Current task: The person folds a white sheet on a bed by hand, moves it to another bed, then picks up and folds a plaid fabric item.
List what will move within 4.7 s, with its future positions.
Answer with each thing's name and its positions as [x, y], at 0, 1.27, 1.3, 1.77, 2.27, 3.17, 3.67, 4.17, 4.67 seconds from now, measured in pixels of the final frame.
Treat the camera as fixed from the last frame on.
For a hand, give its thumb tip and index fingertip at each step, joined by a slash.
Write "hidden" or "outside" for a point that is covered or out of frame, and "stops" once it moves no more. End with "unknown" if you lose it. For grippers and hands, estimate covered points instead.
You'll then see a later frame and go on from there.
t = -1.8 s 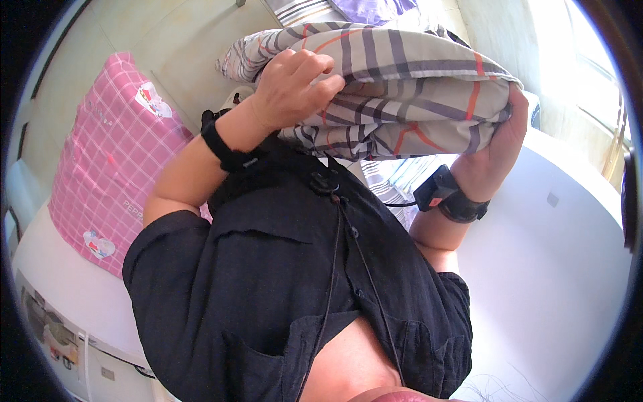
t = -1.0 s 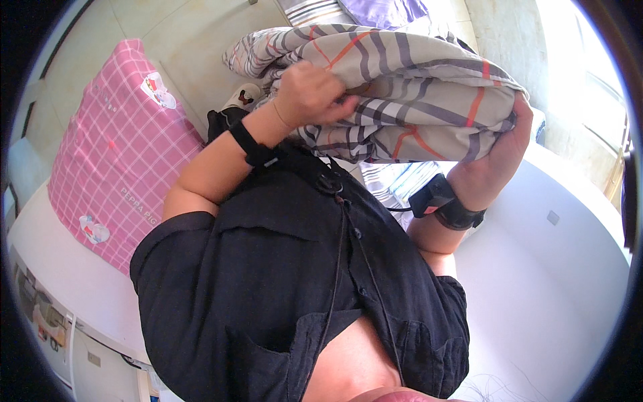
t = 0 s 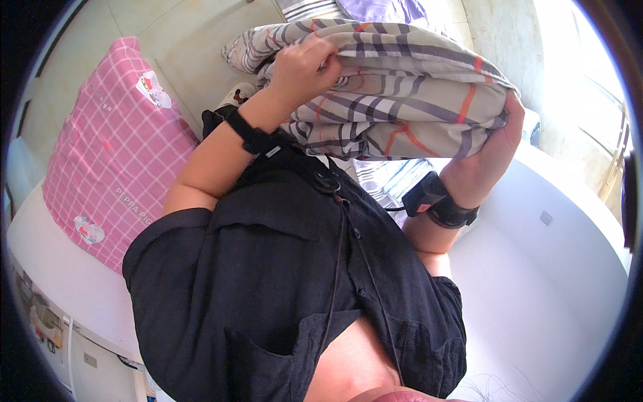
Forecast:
beige plaid sheet: [388, 90] [327, 46] [323, 31] [284, 39] [311, 73] [303, 101] [304, 108] [309, 106] [291, 93]
right hand: [512, 94]/[496, 81] [505, 112]/[487, 109] [504, 116]/[486, 114] [380, 70]/[415, 54] [393, 79]/[387, 78] [529, 222]/[523, 190] [523, 219]/[516, 191] [518, 222]/[511, 197] [480, 237]/[472, 224]

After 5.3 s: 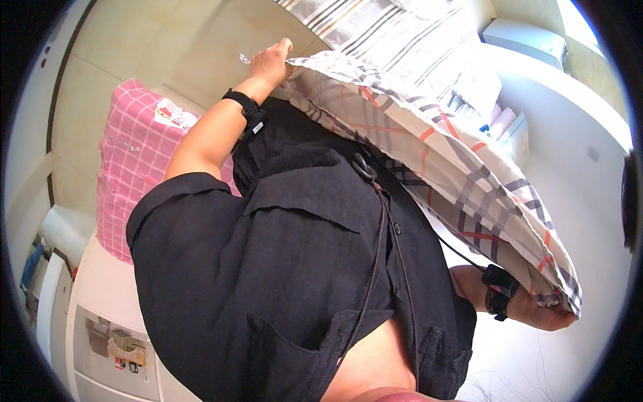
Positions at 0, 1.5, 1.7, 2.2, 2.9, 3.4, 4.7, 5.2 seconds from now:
beige plaid sheet: [442, 156] [429, 141] [411, 130] [301, 90] [399, 140] [390, 106] [447, 131] [442, 130]
left hand: [292, 61]/[289, 53] [294, 78]/[303, 74] [246, 47]/[252, 40] [423, 166]/[415, 165] [278, 63]/[273, 53] [301, 4]/[299, 10] [434, 135]/[428, 136] [427, 143]/[420, 144]
right hand: [564, 291]/[579, 295] [574, 281]/[576, 264] [550, 240]/[546, 223] [438, 176]/[458, 145] [484, 207]/[478, 201] [480, 195]/[477, 185] [444, 150]/[460, 133] [431, 156]/[443, 151]

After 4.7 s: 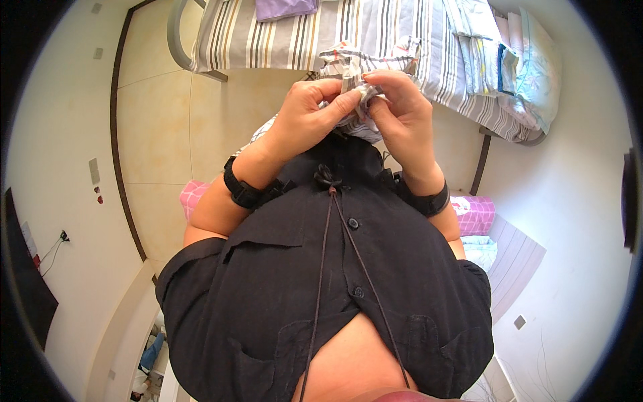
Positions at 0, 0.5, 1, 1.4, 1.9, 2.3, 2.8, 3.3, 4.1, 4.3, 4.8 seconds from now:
beige plaid sheet: [362, 85] [358, 88] [350, 91] [353, 86] [360, 83] [380, 82] [371, 87] [306, 81] [342, 102] [345, 108] [288, 103]
left hand: [352, 99]/[358, 102] [352, 109]/[358, 112] [333, 95]/[338, 110] [346, 118]/[335, 119] [350, 141]/[349, 128] [354, 135]/[354, 128] [288, 81]/[289, 68] unknown
right hand: [376, 101]/[369, 77] [371, 115]/[370, 104] [367, 119]/[367, 111] [370, 116]/[372, 109] [356, 127]/[358, 113] [352, 123]/[355, 114] [365, 111]/[367, 99] [372, 115]/[366, 113] [513, 97]/[516, 94] [563, 118]/[567, 114] [591, 141]/[592, 135]

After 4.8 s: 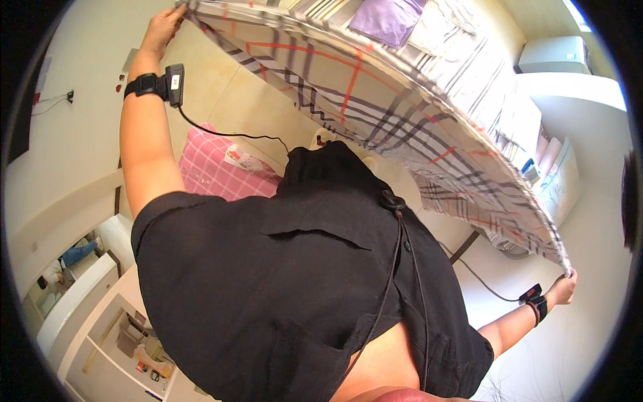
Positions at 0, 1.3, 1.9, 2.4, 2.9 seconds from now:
beige plaid sheet: [387, 111] [366, 115] [380, 106] [434, 130] [470, 179]
left hand: [180, 10]/[183, 14] [233, 40]/[236, 38] [211, 14]/[207, 15] outside outside
right hand: [570, 276]/[574, 271] [567, 299]/[570, 298] [557, 304]/[560, 302] [524, 293]/[526, 292] [513, 268]/[516, 271]

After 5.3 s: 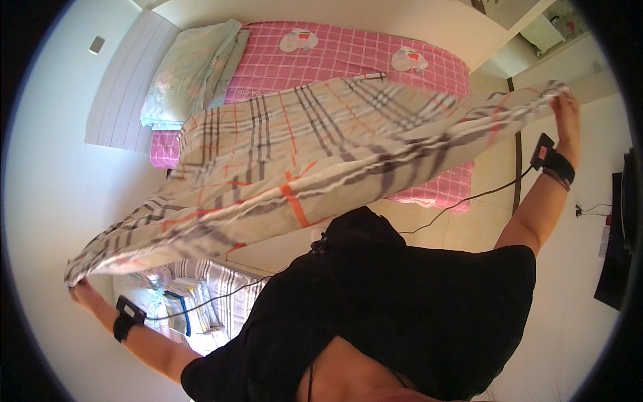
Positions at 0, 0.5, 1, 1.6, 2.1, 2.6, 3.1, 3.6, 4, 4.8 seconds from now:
beige plaid sheet: [301, 166] [38, 178] hidden [41, 192] [33, 166] [49, 130] [72, 128] [77, 125] [96, 141] [93, 162]
left hand: [53, 270]/[51, 264] [24, 169]/[26, 166] unknown

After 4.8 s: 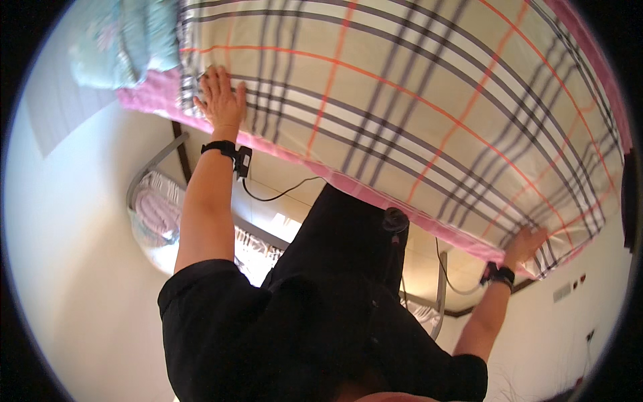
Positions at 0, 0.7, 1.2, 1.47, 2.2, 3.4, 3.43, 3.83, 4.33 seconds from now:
beige plaid sheet: [402, 95] [382, 90] [412, 104] [417, 102] [475, 54] [440, 35] [439, 34] [450, 42] [491, 22]
left hand: [248, 88]/[226, 71] [190, 98]/[192, 98] [212, 114]/[223, 112] [177, 147]/[187, 137] outside outside outside outside [132, 39]/[126, 34]
right hand: [527, 225]/[543, 225] [528, 247]/[528, 245] [519, 253]/[526, 248] [527, 257]/[529, 252] [607, 183]/[603, 179] [570, 122]/[588, 115] [572, 125]/[591, 119] [586, 153]/[595, 142] [611, 248]/[619, 242]

